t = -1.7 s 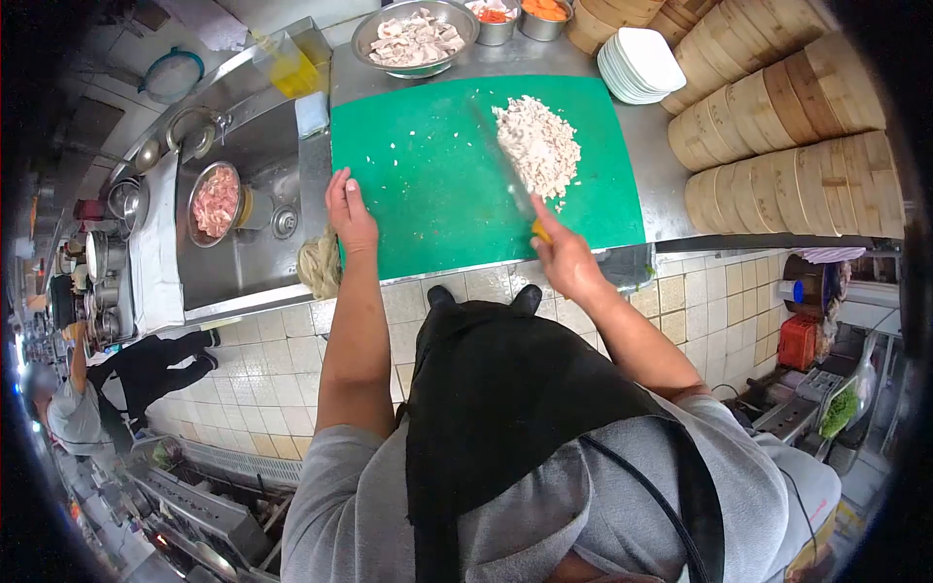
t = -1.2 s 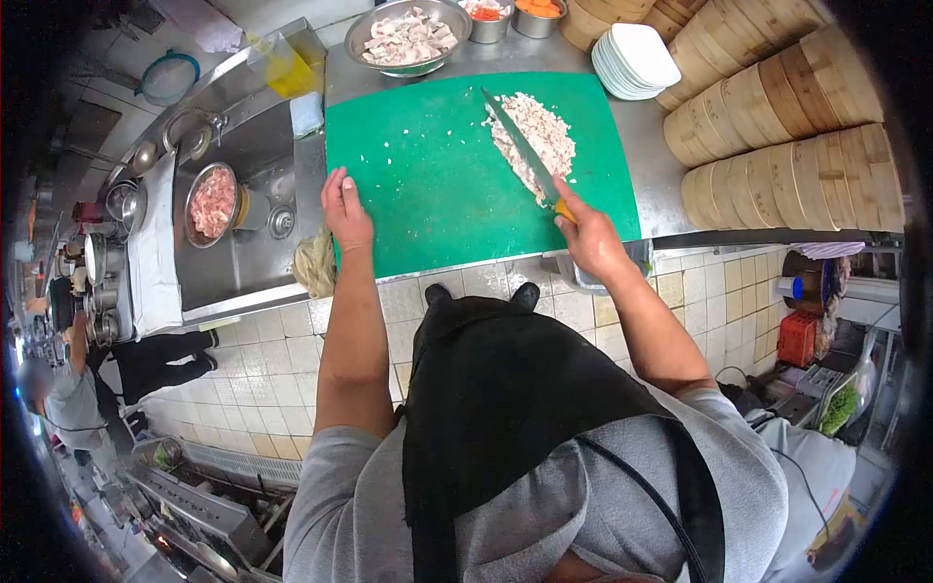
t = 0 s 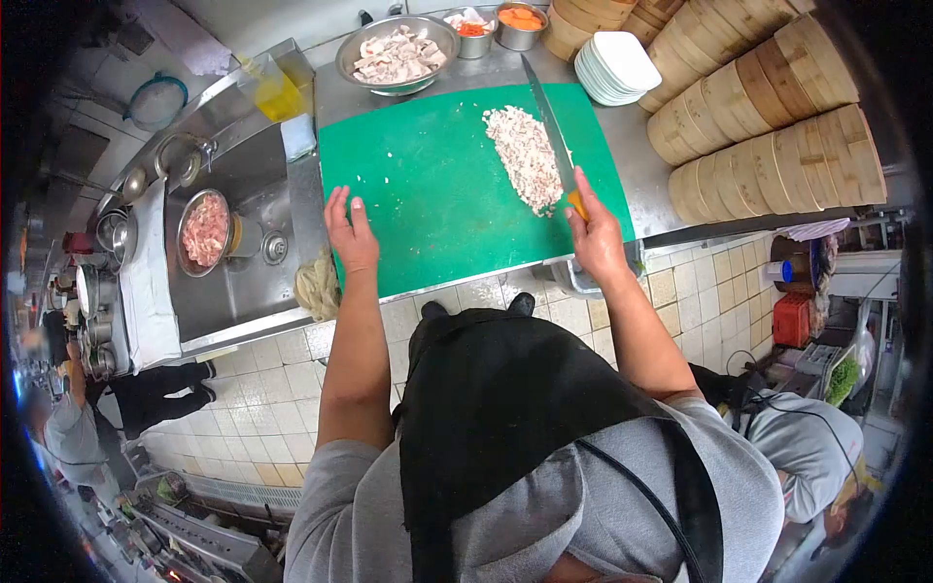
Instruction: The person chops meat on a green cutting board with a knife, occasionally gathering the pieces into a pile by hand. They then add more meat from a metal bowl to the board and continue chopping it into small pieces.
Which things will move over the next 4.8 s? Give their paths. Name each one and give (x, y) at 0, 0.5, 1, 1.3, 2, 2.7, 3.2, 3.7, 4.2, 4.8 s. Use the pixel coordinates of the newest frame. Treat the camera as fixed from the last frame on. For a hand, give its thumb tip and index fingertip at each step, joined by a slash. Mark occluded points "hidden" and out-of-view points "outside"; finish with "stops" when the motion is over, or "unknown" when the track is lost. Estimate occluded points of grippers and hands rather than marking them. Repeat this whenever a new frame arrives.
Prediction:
chef's knife with yellow handle: (560, 149) (586, 171) (617, 195) (625, 217) (608, 245) (536, 215) (518, 211) (516, 223) (491, 218) (464, 204)
handful of pale meat slices: hidden hidden hidden (398, 56) (401, 45) (414, 185) (416, 179) (418, 172) (421, 187) (422, 197)
left hand: (355, 199)/(347, 188) (523, 216)/(507, 176) (478, 92)/(450, 60) (432, 67)/(412, 39) (409, 58)/(400, 42) (414, 195)/(415, 171) unknown
right hand: (568, 212)/(576, 171) (592, 213)/(598, 176) (625, 246)/(632, 207) (620, 271)/(636, 237) (593, 296)/(618, 266) (541, 274)/(555, 232) (541, 266)/(540, 224) (532, 281)/(535, 240) (506, 274)/(512, 229) (490, 262)/(485, 219)

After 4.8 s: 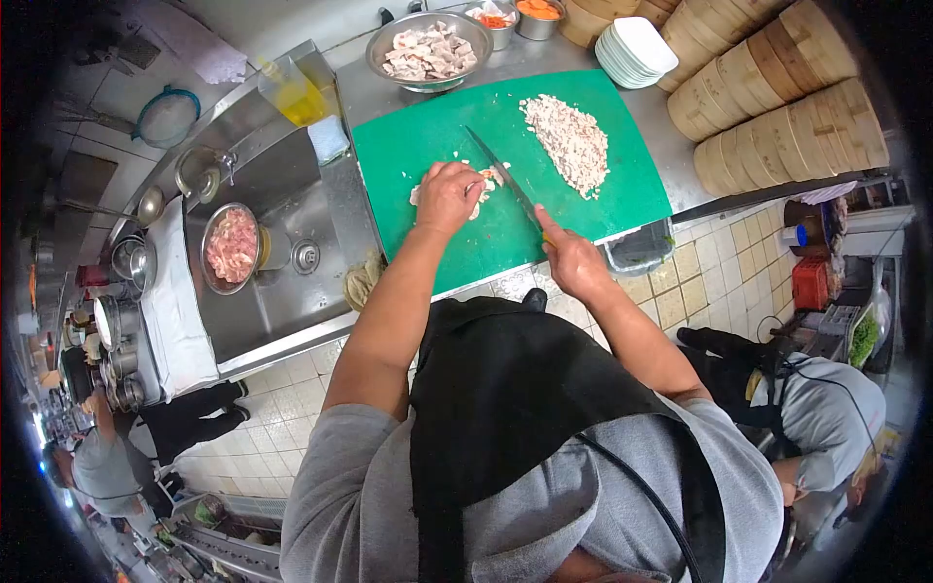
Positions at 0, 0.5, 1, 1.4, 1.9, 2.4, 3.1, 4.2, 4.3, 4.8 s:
chef's knife with yellow handle: (518, 192) (510, 190) (497, 182) (500, 200) (488, 199) (483, 200) (478, 189) (466, 193) stops
left hand: (480, 185)/(478, 181) (480, 192)/(477, 187) (479, 194)/(476, 192) (480, 199)/(476, 194) (467, 204)/(465, 198) (460, 206)/(458, 201) (459, 206)/(458, 201) (452, 213)/(449, 209) (452, 212)/(449, 208) (453, 222)/(448, 214)
right hand: (548, 247)/(540, 205) (544, 246)/(534, 203) (537, 250)/(528, 206) (538, 252)/(526, 209) (532, 254)/(515, 212) (528, 253)/(510, 211) (522, 251)/(510, 206) (518, 248)/(497, 206) stops

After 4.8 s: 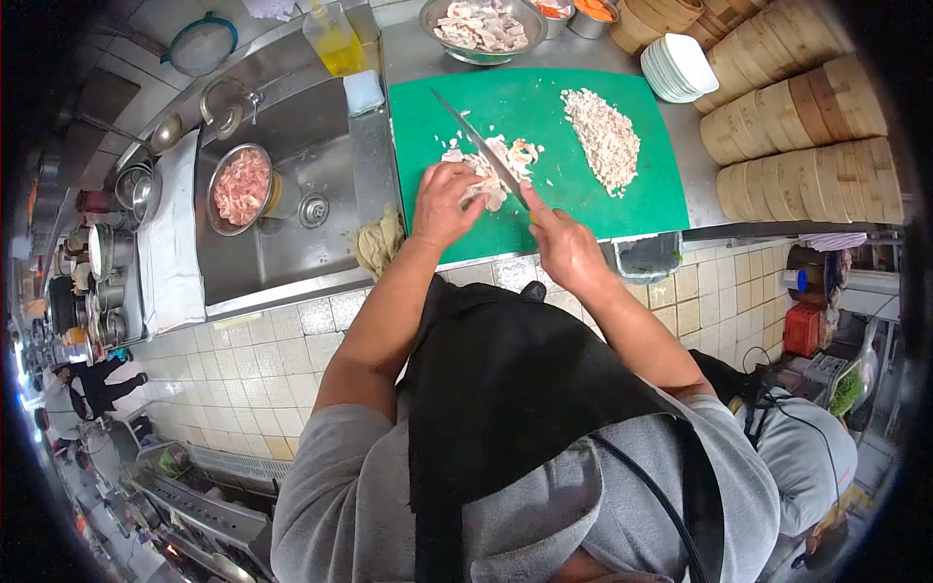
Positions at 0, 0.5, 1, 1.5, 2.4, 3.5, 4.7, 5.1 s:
chef's knife with yellow handle: (496, 163) (493, 176) (492, 181) (496, 177) (527, 166) (499, 176) hidden (489, 166)
left hand: (480, 192)/(478, 184) (472, 201)/(472, 191) (473, 198)/(472, 189) (473, 200)/(472, 191) (508, 182)/(470, 128) (480, 186)/(479, 180) (479, 196)/(476, 188) (478, 197)/(475, 188)
right hand: (536, 231)/(527, 182) (537, 234)/(522, 189) (536, 234)/(518, 193) (537, 233)/(522, 191) (560, 228)/(555, 182) (538, 228)/(528, 184) unknown

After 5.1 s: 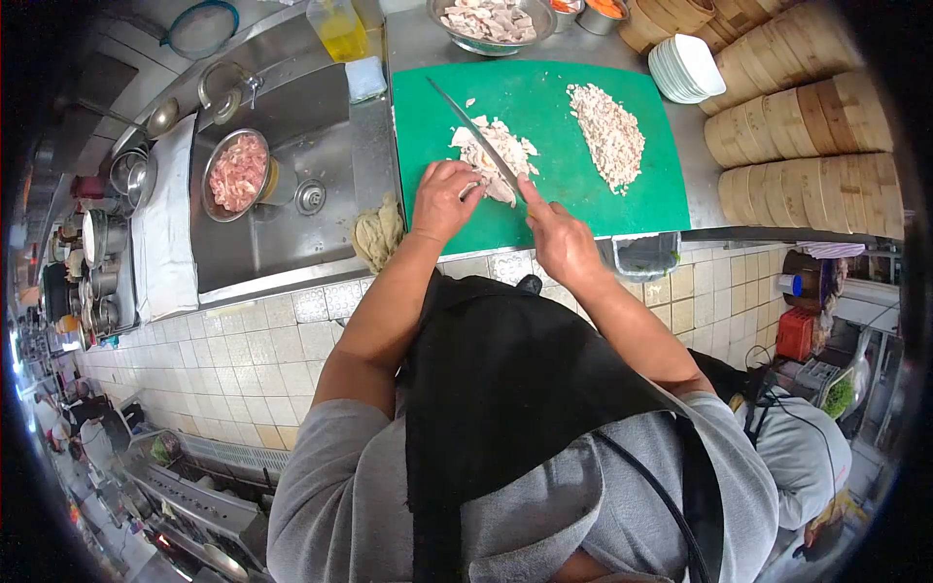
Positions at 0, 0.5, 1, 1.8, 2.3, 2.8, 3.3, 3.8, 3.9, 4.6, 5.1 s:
chef's knife with yellow handle: (493, 157) (494, 166) (483, 174) (473, 185) (483, 176) (494, 165) (518, 202) (492, 181) (483, 195) (476, 198) (538, 161)
left hand: (480, 189)/(478, 179) (469, 189)/(467, 179) (467, 189)/(465, 181) (457, 195)/(457, 187) (455, 201)/(452, 192) (456, 202)/(454, 195) (455, 204)/(453, 196) (456, 202)/(457, 195) (457, 202)/(457, 196) (426, 202)/(425, 197) (454, 225)/(404, 177)
right hand: (536, 222)/(525, 178) (534, 229)/(522, 184) (526, 231)/(508, 190) (525, 242)/(505, 201) unknown

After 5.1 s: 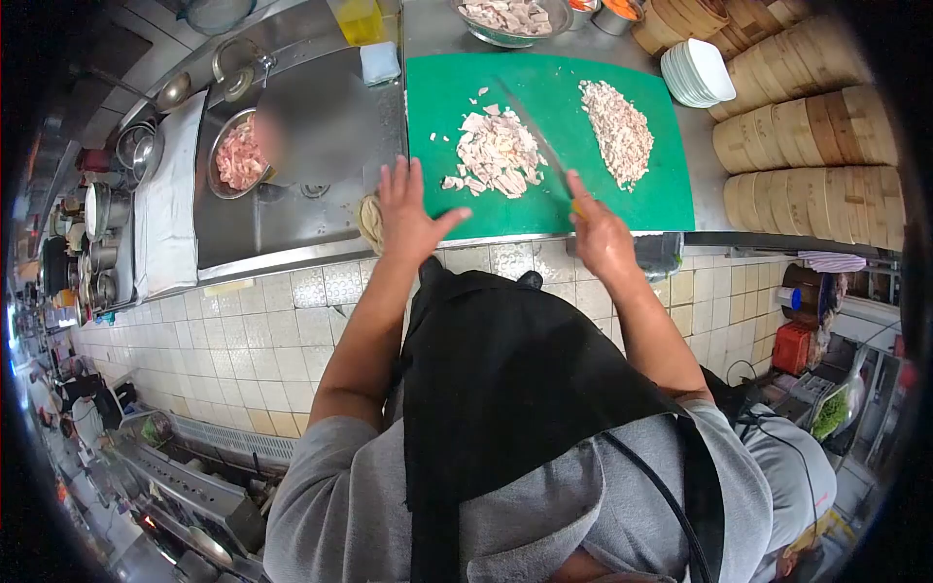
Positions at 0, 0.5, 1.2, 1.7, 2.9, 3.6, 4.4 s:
chef's knife with yellow handle: (548, 152) (549, 165) (542, 174) (536, 158) (540, 137) (539, 153) (562, 145)
left hand: (461, 210)/(414, 160) (516, 196)/(484, 109) (526, 150)/(519, 121) (512, 153)/(513, 141) (509, 151)/(510, 146) (507, 151)/(509, 144) (503, 108)/(493, 93)
right hand: (576, 218)/(572, 172) (575, 235)/(574, 188) (553, 229)/(560, 184) (563, 220)/(559, 176) (564, 209)/(563, 162) (566, 217)/(561, 171) (578, 215)/(582, 171)

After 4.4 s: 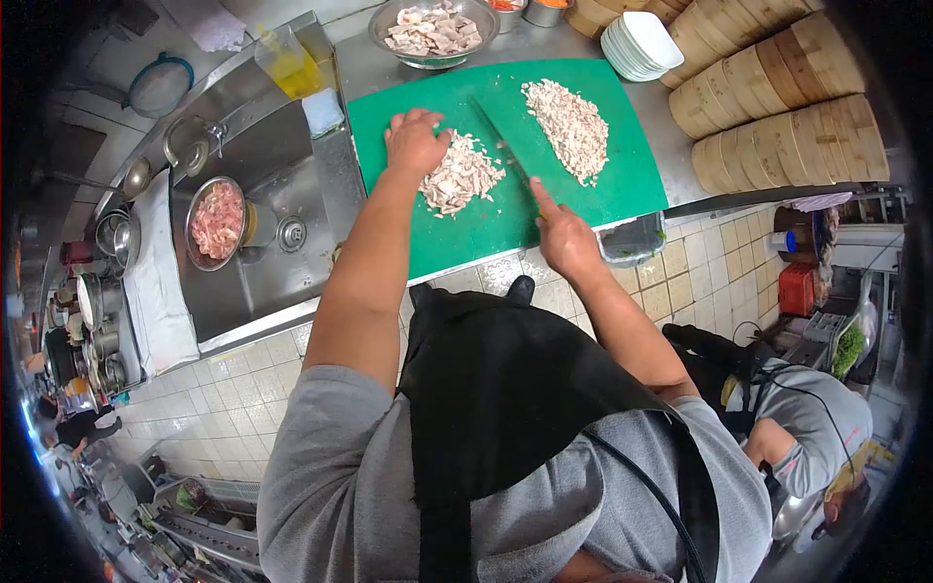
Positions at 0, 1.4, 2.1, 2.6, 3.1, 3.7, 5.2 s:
chef's knife with yellow handle: (513, 157) (484, 173) (480, 162) (485, 163) (499, 153) (483, 173) (471, 160)
left hand: (449, 132)/(436, 118) (458, 176)/(455, 172) (457, 178)/(454, 173) (456, 178)/(453, 173) (456, 175)/(453, 171) (456, 178)/(454, 173) (449, 184)/(447, 178)
right hand: (543, 224)/(538, 179) (526, 228)/(512, 182) (521, 227)/(507, 181) (526, 225)/(513, 182) (541, 203)/(526, 162) (511, 237)/(505, 189) (511, 228)/(500, 183)

